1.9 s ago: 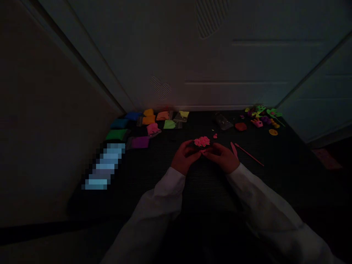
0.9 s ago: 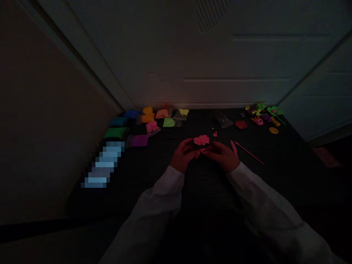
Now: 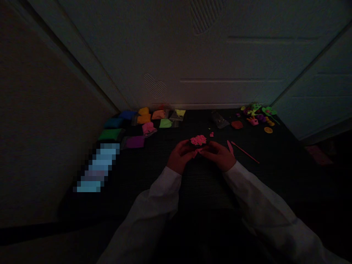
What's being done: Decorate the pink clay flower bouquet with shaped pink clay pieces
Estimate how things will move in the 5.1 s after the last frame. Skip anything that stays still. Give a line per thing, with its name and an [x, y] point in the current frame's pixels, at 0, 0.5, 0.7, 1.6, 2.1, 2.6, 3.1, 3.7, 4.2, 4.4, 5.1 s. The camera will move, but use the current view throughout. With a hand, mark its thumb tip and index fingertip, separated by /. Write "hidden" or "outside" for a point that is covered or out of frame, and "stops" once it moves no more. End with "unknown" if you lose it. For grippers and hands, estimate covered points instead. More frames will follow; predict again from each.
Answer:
pink clay flower bouquet in black wrap: [198, 143] [199, 143] [199, 143] [199, 142] [199, 142] [200, 141] [200, 142] [200, 142] [200, 141] [201, 138] [196, 136]
left hand: [197, 152]/[192, 141] [196, 152]/[191, 141] [196, 152]/[191, 141] [194, 151]/[190, 141] [192, 150]/[190, 142] [166, 142]/[165, 135] [172, 137]/[173, 135] [175, 136]/[176, 132] [177, 135]/[172, 135] [172, 132]/[171, 131] [174, 134]/[171, 133]
right hand: [200, 153]/[201, 147] [200, 153]/[201, 147] [200, 153]/[200, 147] [201, 153]/[201, 147] [201, 152]/[201, 147] [201, 152]/[202, 146] [201, 151]/[202, 146] [202, 152]/[201, 147] [201, 151]/[201, 145] [202, 145]/[201, 143] [198, 138]/[200, 137]

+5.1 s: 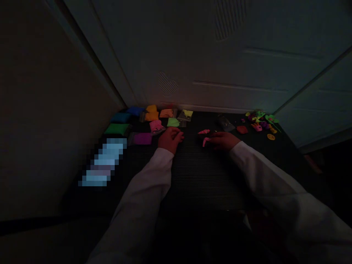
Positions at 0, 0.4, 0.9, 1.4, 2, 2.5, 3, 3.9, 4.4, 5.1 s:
small black clay piece: hidden hidden hidden hidden hidden hidden hidden [210, 160] [210, 162] [213, 168]
left hand: [183, 133]/[179, 132] [182, 134]/[181, 132] [182, 134]/[182, 132] [203, 151]/[202, 139] [188, 154]/[185, 147] [182, 152]/[180, 148] [185, 152]/[183, 149] [208, 163]/[207, 157] [212, 164]/[209, 162] [189, 142]/[187, 140]
right hand: [206, 139]/[207, 138] [211, 139]/[211, 137] [216, 140]/[216, 135] [213, 164]/[212, 149] [214, 175]/[209, 168] [215, 188]/[212, 168] [211, 185]/[208, 163] [216, 166]/[212, 153] [213, 167]/[210, 163] [215, 170]/[215, 168]

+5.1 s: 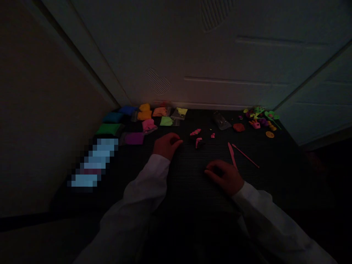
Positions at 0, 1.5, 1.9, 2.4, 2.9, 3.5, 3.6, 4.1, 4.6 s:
small black clay piece: [205, 169] [206, 165] [203, 163] [203, 162] [204, 162] [203, 162] [202, 162] [202, 165] hidden
left hand: [182, 142]/[179, 140] [207, 170]/[207, 167] [202, 163]/[205, 160] [204, 167]/[200, 164] [203, 164]/[201, 163] [204, 165]/[199, 164] [205, 166]/[201, 165] [201, 157]/[201, 162] [182, 142]/[185, 151]
right hand: [207, 172]/[206, 170] [206, 170]/[203, 162] [205, 170]/[204, 160] [206, 170]/[204, 160] [207, 170]/[204, 159] [205, 172]/[203, 161] [204, 174]/[202, 162] [207, 170]/[203, 165] [203, 186]/[198, 169]

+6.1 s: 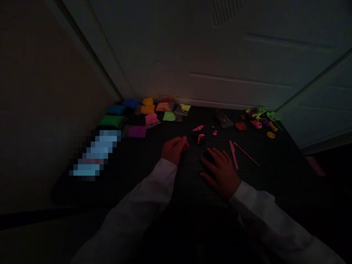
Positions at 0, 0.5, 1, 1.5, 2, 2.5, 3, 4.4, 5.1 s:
left hand: [186, 137]/[188, 147] [186, 136]/[189, 146] [185, 136]/[187, 146] [179, 134]/[181, 144] [179, 134]/[181, 143] [180, 134]/[182, 144] [180, 134]/[182, 144] [170, 132]/[172, 140] [156, 127]/[158, 137]
right hand: [203, 173]/[201, 159] [203, 171]/[201, 163] [202, 159]/[207, 163] [191, 155]/[198, 158] [198, 154]/[204, 160] [201, 170]/[204, 167] [199, 168]/[204, 169] [181, 162]/[186, 164] [179, 159]/[186, 162]

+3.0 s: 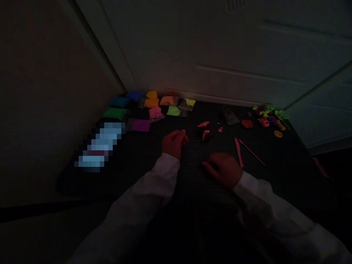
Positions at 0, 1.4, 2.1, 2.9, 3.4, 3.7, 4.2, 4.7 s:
pink clay flower bouquet in black wrap: [204, 130] [204, 130] [204, 130] [204, 129] [212, 119] [215, 124] [216, 129] [214, 124]
left hand: [185, 130]/[187, 139] [175, 127]/[177, 135] [161, 121]/[162, 132] [160, 121]/[162, 129] stops
right hand: [204, 165]/[208, 166] [185, 158]/[190, 160] [184, 155]/[190, 158] [208, 130]/[208, 136] [216, 126]/[214, 125] [215, 132]/[215, 122] [216, 136]/[214, 125] [216, 130]/[213, 124]

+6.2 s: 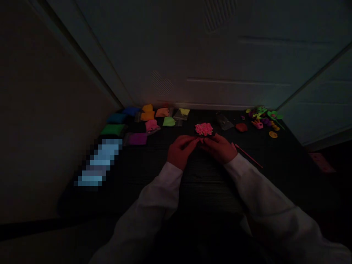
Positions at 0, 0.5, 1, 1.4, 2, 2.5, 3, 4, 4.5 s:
pink clay flower bouquet in black wrap: [204, 132] [201, 133] [200, 134] [199, 135] [199, 136] [198, 136] [199, 134] [197, 136] [196, 134]
right hand: [205, 140]/[203, 136] [202, 141]/[199, 137] [201, 142]/[197, 136] [200, 142]/[196, 136] [200, 142]/[197, 138] [200, 142]/[198, 141] [202, 141]/[201, 140] [204, 141]/[204, 140] [204, 140]/[203, 138]

